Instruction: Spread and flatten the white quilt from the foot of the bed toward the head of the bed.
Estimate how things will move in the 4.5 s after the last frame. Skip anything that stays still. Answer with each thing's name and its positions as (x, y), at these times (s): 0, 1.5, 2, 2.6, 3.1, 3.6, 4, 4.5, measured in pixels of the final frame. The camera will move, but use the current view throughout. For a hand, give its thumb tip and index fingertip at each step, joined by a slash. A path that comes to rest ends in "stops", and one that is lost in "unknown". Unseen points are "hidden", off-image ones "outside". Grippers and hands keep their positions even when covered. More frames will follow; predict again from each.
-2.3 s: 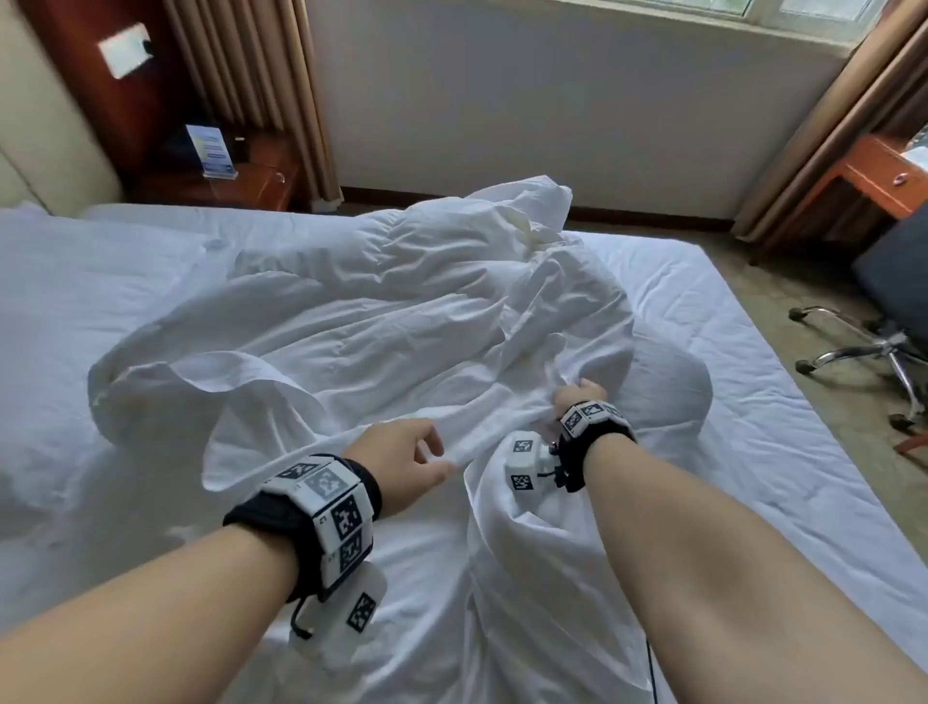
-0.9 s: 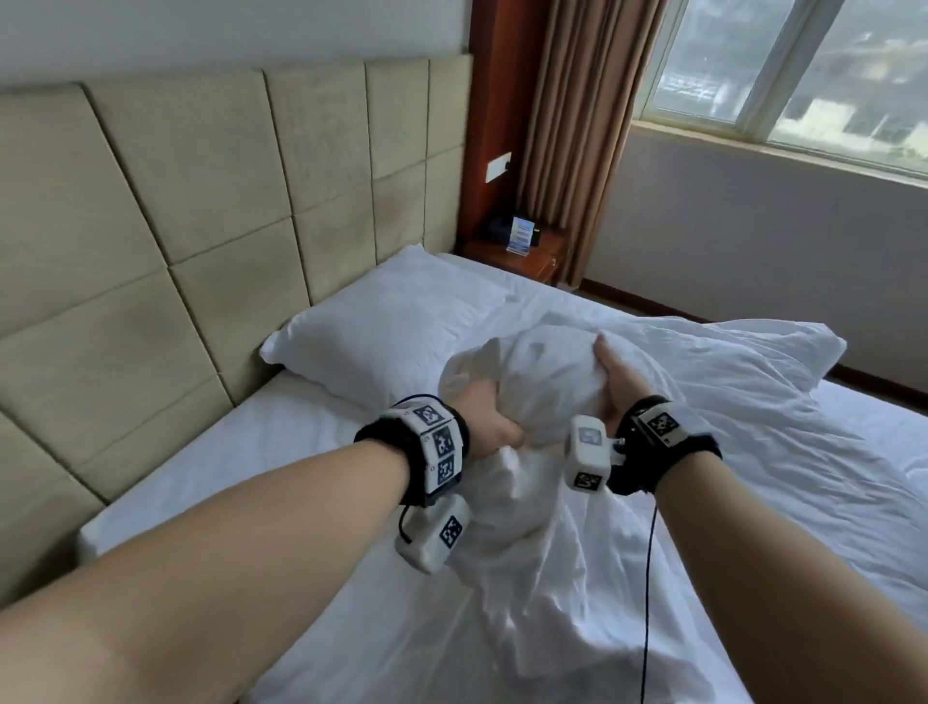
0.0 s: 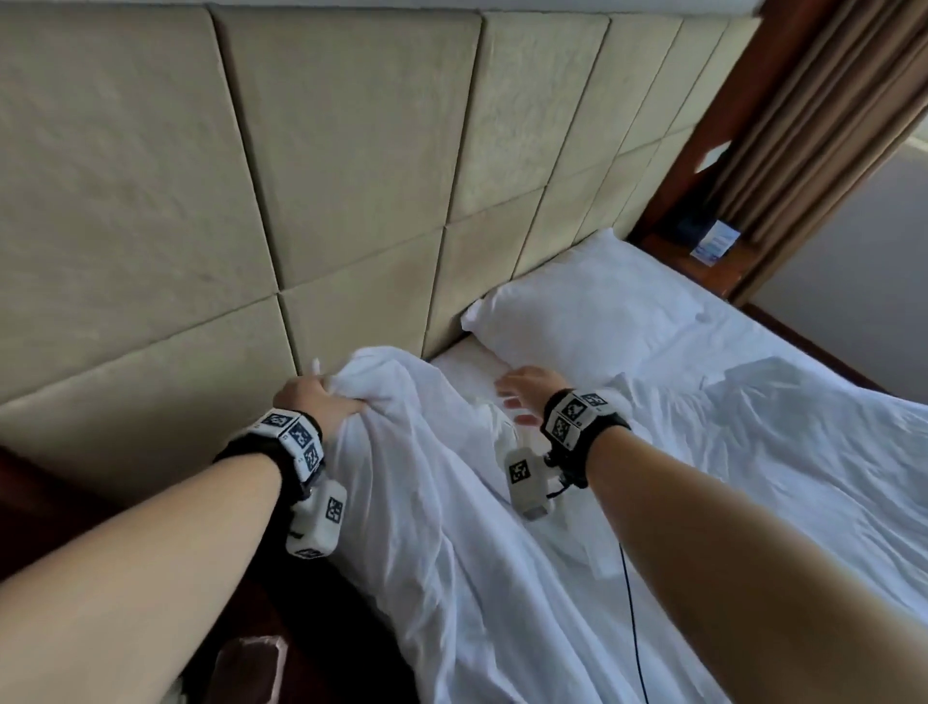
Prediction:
white quilt: (566, 508) (594, 475) (595, 458) (557, 464) (575, 487) (606, 526) (675, 569) (706, 660)
left hand: (366, 404)/(335, 388) (454, 398)/(455, 395) (463, 369)/(456, 326) (426, 429)/(412, 419) (395, 503)/(359, 481) (485, 599)/(494, 579) (535, 698)/(536, 673) outside
right hand: (493, 382)/(496, 386) (628, 381)/(627, 387) (551, 402)/(578, 366) (557, 388)/(560, 378) (529, 479)/(538, 464) (521, 690)/(514, 698) outside outside

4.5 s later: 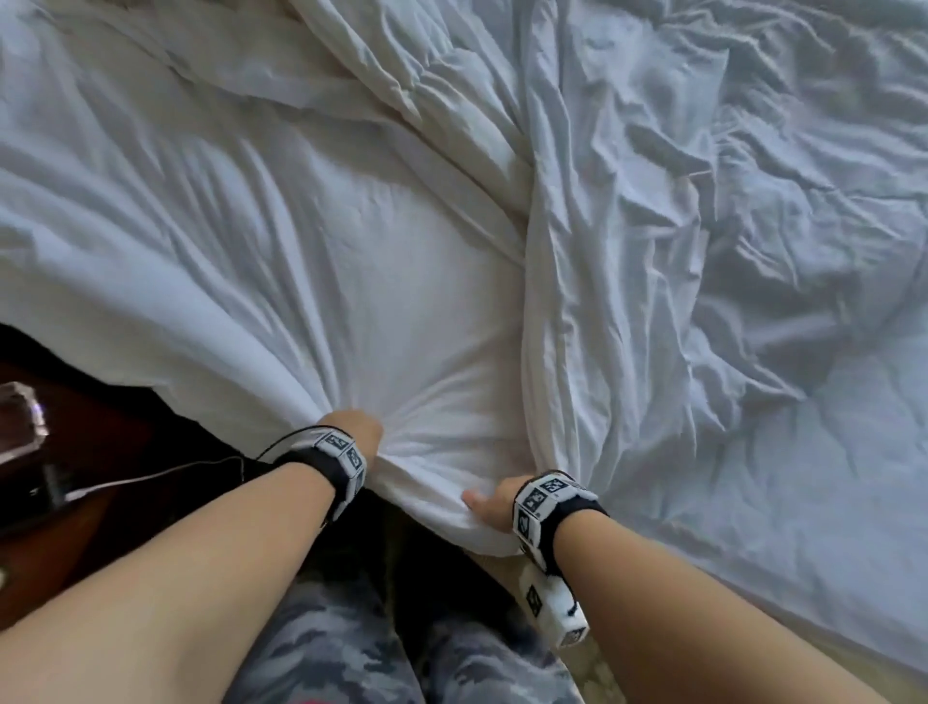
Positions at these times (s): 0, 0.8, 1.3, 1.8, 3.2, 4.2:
white quilt: (478, 218) (536, 157) (604, 166) (662, 235) (794, 389) outside
left hand: (358, 447)/(361, 448) (655, 271)/(573, 285) (777, 510)/(765, 459) (722, 494)/(711, 480) outside outside
right hand: (467, 495)/(509, 497) (629, 390)/(606, 380) (733, 338)/(776, 271) (724, 422)/(714, 414) outside/(884, 586) outside

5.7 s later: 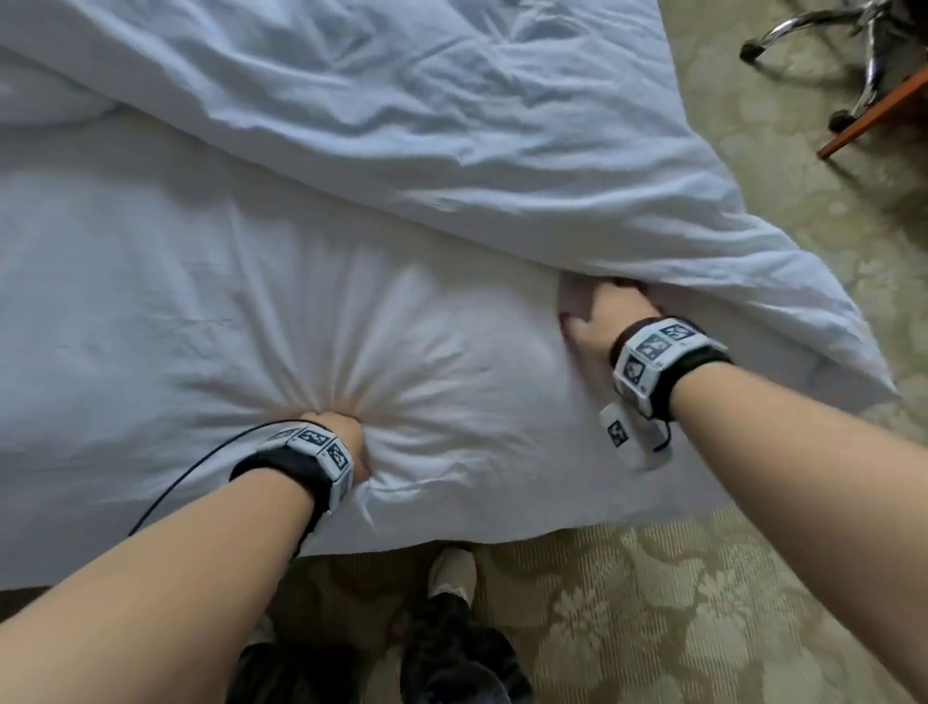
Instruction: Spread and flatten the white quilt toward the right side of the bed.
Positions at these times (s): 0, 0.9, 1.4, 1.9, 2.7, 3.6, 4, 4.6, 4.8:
white quilt: (362, 232) (120, 160) outside outside (237, 190) (443, 247) (440, 186) (520, 155) (501, 167)
left hand: (367, 468)/(348, 454) outside outside outside (497, 396)/(427, 318) (637, 426)/(529, 352) (642, 423)/(525, 350) (656, 304)/(597, 337) (674, 307)/(595, 329)
right hand: (565, 321)/(594, 289) (256, 381)/(256, 309) outside outside (567, 361)/(576, 308) (638, 284)/(612, 272) (702, 220)/(673, 215) (693, 198)/(677, 208) (589, 178)/(566, 194)

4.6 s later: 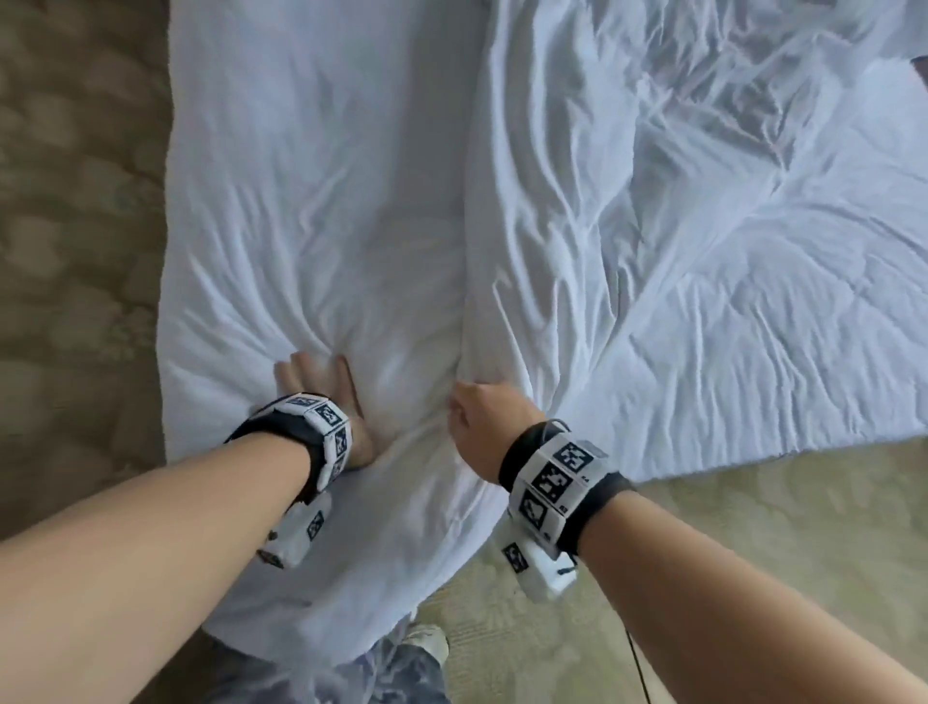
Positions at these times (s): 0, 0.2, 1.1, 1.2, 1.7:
white quilt: (464, 218) (445, 196) (586, 164) (614, 172) (591, 230)
left hand: (368, 422)/(335, 367) (369, 450)/(342, 361) (635, 330)/(566, 344) (721, 391)/(631, 369) (672, 459)/(628, 443)
right hand: (457, 408)/(455, 408) (459, 291)/(452, 287) (619, 295)/(617, 296) (673, 337)/(665, 335) (705, 267)/(699, 254)

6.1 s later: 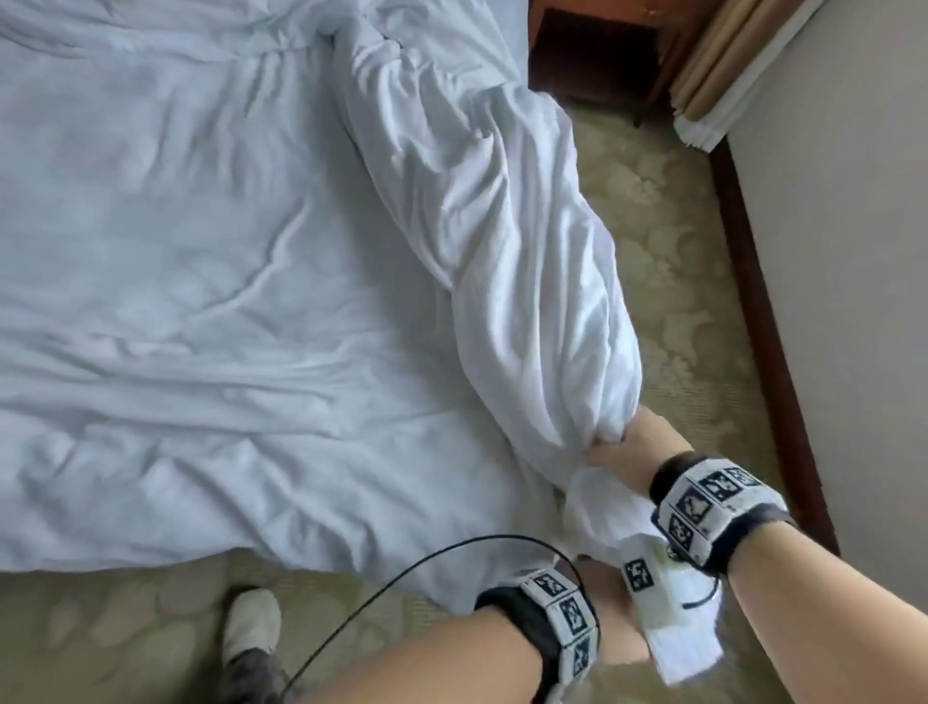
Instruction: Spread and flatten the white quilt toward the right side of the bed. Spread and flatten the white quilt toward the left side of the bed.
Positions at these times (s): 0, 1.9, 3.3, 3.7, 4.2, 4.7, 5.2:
white quilt: (290, 276) outside (325, 260) (290, 226) (314, 241) (434, 183) (408, 152)
left hand: (648, 631)/(624, 610) outside (536, 414)/(422, 355) (522, 413)/(417, 363) (522, 409)/(415, 360) (496, 359)/(431, 370) (549, 198)/(468, 223)
right hand: (588, 447)/(597, 423) outside/(20, 334) (582, 350)/(585, 327) (449, 139)/(466, 61) (469, 145)/(479, 145) (578, 101)/(587, 120) (506, 56)/(497, 41)

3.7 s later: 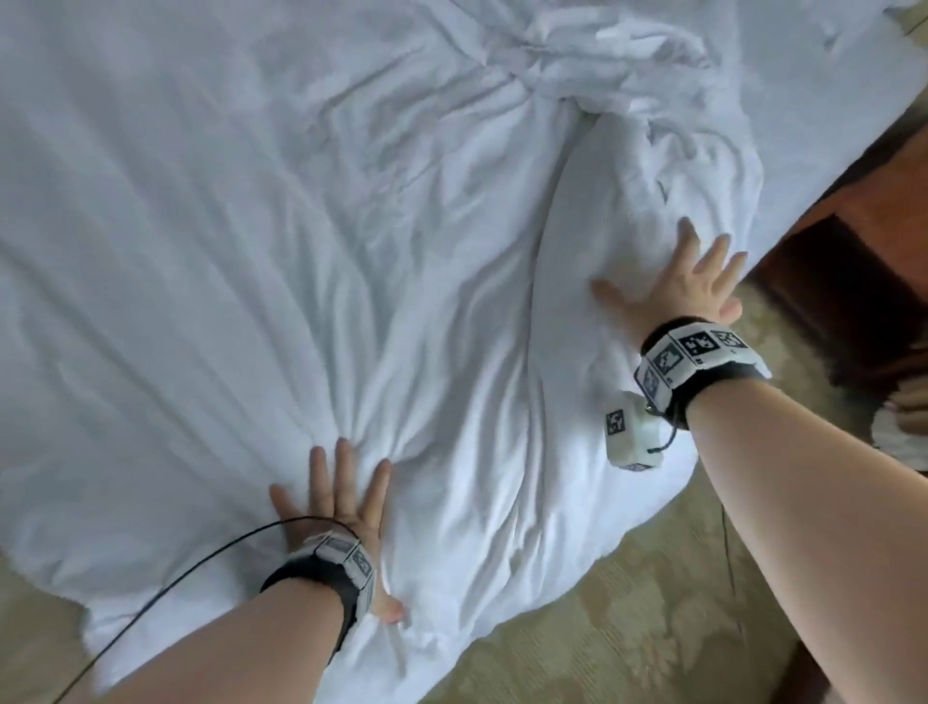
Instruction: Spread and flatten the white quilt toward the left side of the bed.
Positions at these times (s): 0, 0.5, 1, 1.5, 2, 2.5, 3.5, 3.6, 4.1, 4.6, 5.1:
white quilt: (362, 247) (379, 275) (538, 316) (544, 264) (529, 201) (644, 146) (663, 83) (691, 83) outside outside outside
left hand: (412, 618)/(372, 461) (416, 615)/(373, 456) (447, 529)/(381, 476) (659, 412)/(554, 366) (641, 400)/(538, 367) (682, 354)/(588, 355) unknown
right hand: (593, 286)/(680, 228) (617, 301)/(630, 306) (778, 348)/(771, 373) (735, 249)/(740, 226) (677, 184)/(683, 163) (757, 183)/(752, 195) (738, 103)/(710, 32) (725, 103)/(698, 63) (889, 76)/(901, 69) (883, 8)/outside outside

